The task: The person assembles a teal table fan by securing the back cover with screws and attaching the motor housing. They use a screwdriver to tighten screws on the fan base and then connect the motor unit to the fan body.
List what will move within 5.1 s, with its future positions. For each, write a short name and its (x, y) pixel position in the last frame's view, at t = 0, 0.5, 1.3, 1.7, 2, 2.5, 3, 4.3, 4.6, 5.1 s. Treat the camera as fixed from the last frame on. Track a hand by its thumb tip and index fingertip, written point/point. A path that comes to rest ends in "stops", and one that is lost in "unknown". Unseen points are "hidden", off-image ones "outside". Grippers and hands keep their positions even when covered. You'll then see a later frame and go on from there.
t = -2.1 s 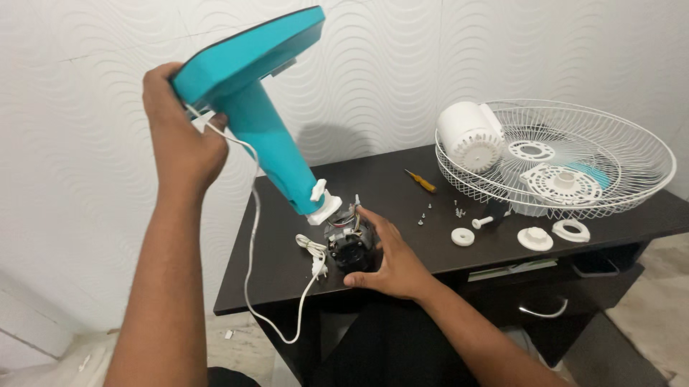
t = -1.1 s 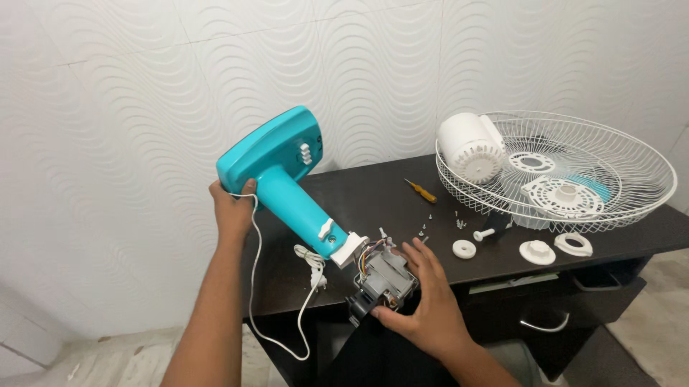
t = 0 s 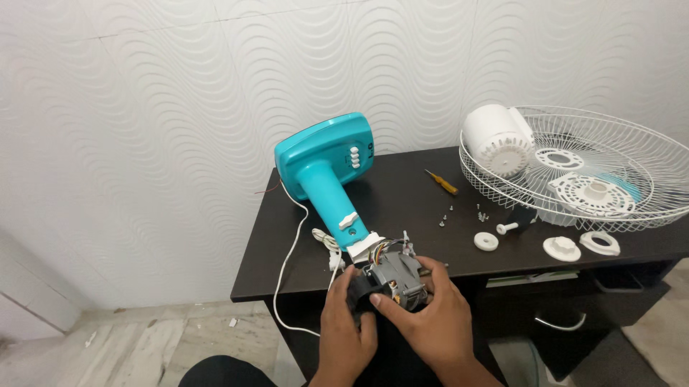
teal fan body with motor: (334, 203) (326, 203) (328, 196) (331, 194) (328, 197) (327, 194) (332, 198) (320, 198) stops
black gearbox cover with white knob: (518, 224) (518, 224) (518, 224) (518, 224) (523, 218) (514, 219) (400, 288) (398, 269) stops
left hand: (368, 307)/(349, 265) (385, 314)/(336, 257) (395, 297)/(362, 245) (394, 310)/(352, 253) (400, 312)/(358, 252) (401, 296)/(354, 243) (379, 302)/(352, 258) (410, 290)/(369, 233) (394, 278)/(374, 238) (395, 282)/(375, 237)
right hand: (372, 295)/(417, 259) (381, 282)/(390, 286) (506, 243)/(508, 245) (508, 221)/(538, 210) (497, 226)/(533, 211) (503, 231)/(535, 217) (415, 317)/(423, 270) (417, 301)/(417, 271) (416, 292)/(423, 252) (421, 251)/(418, 243)

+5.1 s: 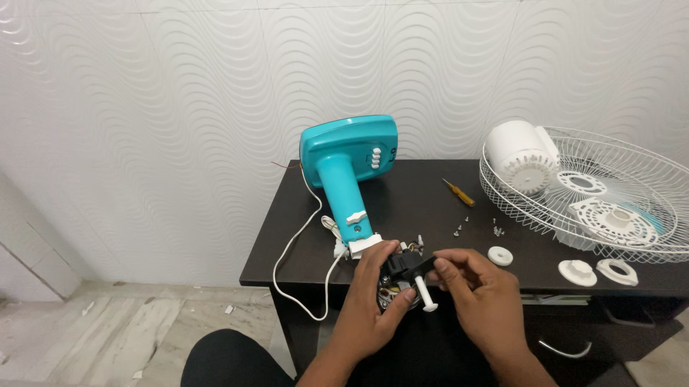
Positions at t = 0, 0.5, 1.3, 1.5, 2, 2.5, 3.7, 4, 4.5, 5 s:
small white round gear: (500, 256) (500, 256) (500, 256) (500, 256) (500, 256) (500, 256) (512, 256) (528, 254) stops
left hand: (411, 292)/(394, 244) (410, 289)/(392, 245) (415, 298)/(398, 244) (414, 297)/(397, 244) (413, 298)/(398, 246) (400, 282)/(396, 249) (411, 274)/(407, 246) (415, 270)/(410, 248) (418, 259)/(414, 241) (416, 256)/(411, 240)
right hand: (439, 264)/(435, 256) (432, 271)/(433, 256) (426, 265)/(421, 258) (426, 269)/(422, 268) (418, 289)/(404, 272) (424, 281)/(423, 265) (500, 262)/(506, 253) (513, 264)/(525, 248) (514, 264)/(518, 258) (515, 263)/(518, 259)

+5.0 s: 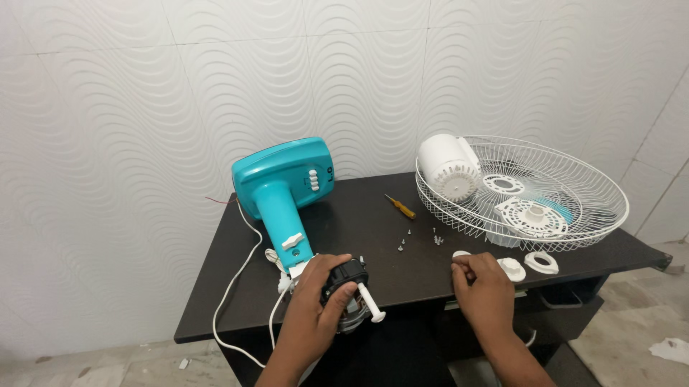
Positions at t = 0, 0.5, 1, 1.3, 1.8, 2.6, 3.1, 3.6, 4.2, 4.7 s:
black gearbox cover with white knob: (357, 283) (354, 298) stops
small silver screw: (409, 231) (409, 231) (409, 231) (409, 231) hidden hidden (369, 308) (370, 296) (365, 302) (365, 300)
left hand: (353, 279)/(350, 263) (347, 299)/(344, 276) (347, 299)/(343, 274) (350, 302)/(345, 276) (349, 300)/(345, 274) (349, 300)/(344, 275) (352, 301)/(344, 275) (350, 300)/(346, 275) stops
right hand: (454, 267)/(456, 264) (452, 268)/(454, 263) (440, 247)/(443, 245) (422, 227)/(417, 219) (413, 229)/(409, 225) (382, 329)/(382, 327) (372, 313)/(368, 304) (375, 306)/(371, 295) (368, 311)/(366, 304) (363, 306)/(369, 302)

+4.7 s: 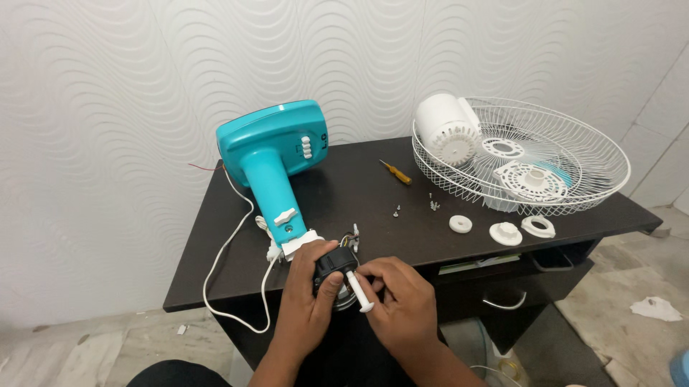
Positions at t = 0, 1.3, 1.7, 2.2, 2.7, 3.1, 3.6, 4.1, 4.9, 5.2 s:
small silver screw: (398, 207) (398, 207) (398, 207) (398, 207) (398, 207) (398, 207) (397, 208) (411, 225) (402, 285) (416, 282)
right hand: (355, 277)/(362, 272) (347, 277)/(359, 271) (356, 274)/(364, 267) (350, 273)/(359, 272) (353, 272)/(359, 262) (375, 245)/(376, 248) (405, 209)/(396, 200) (418, 221)/(420, 221) (408, 292)/(406, 283) (420, 290)/(421, 279)

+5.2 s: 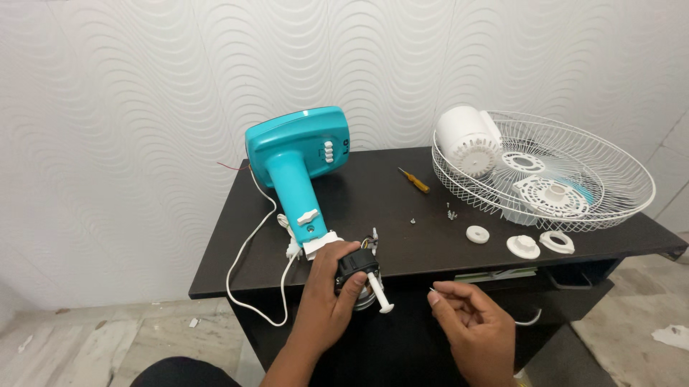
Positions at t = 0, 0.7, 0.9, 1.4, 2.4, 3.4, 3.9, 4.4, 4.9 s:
teal fan body with motor: (296, 196) (292, 200) (292, 199) (288, 196) stops
small silver screw: (432, 288) (420, 304) (409, 312) (369, 294) (345, 280) (345, 277) (343, 279) (344, 277) (341, 281)
left hand: (362, 271)/(356, 246) (368, 274)/(361, 248) (367, 272)/(360, 247) (371, 271)/(361, 243) (365, 279)/(361, 240) (359, 282)/(358, 230) (359, 282)/(356, 231) (362, 282)/(359, 233) (362, 287)/(359, 235)
right hand: (435, 297)/(435, 286) (425, 312)/(428, 305) (416, 318)/(419, 311) (380, 301)/(382, 292) (360, 283)/(360, 271) (356, 279)/(364, 273) (354, 280)/(361, 275) (353, 279)/(364, 278) (356, 285)/(360, 274)

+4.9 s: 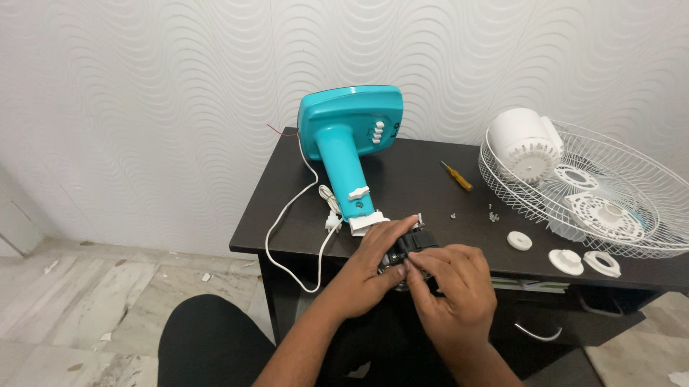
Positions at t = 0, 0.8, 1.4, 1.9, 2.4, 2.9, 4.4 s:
yellow-handled screwdriver: (458, 176) (458, 176) (458, 176) (458, 176) (458, 176) (458, 176) (473, 281)
left hand: (410, 270)/(415, 217) (412, 265)/(415, 213) (413, 264)/(414, 215) (413, 265)/(414, 216) (413, 267)/(416, 215) (413, 265)/(415, 215) (421, 257)/(418, 219)
right hand: (407, 266)/(415, 256) (407, 257)/(417, 254) (408, 263)/(419, 256) (407, 263)/(416, 256) (411, 256)/(422, 256) (408, 259)/(417, 256) (479, 289)/(486, 267)

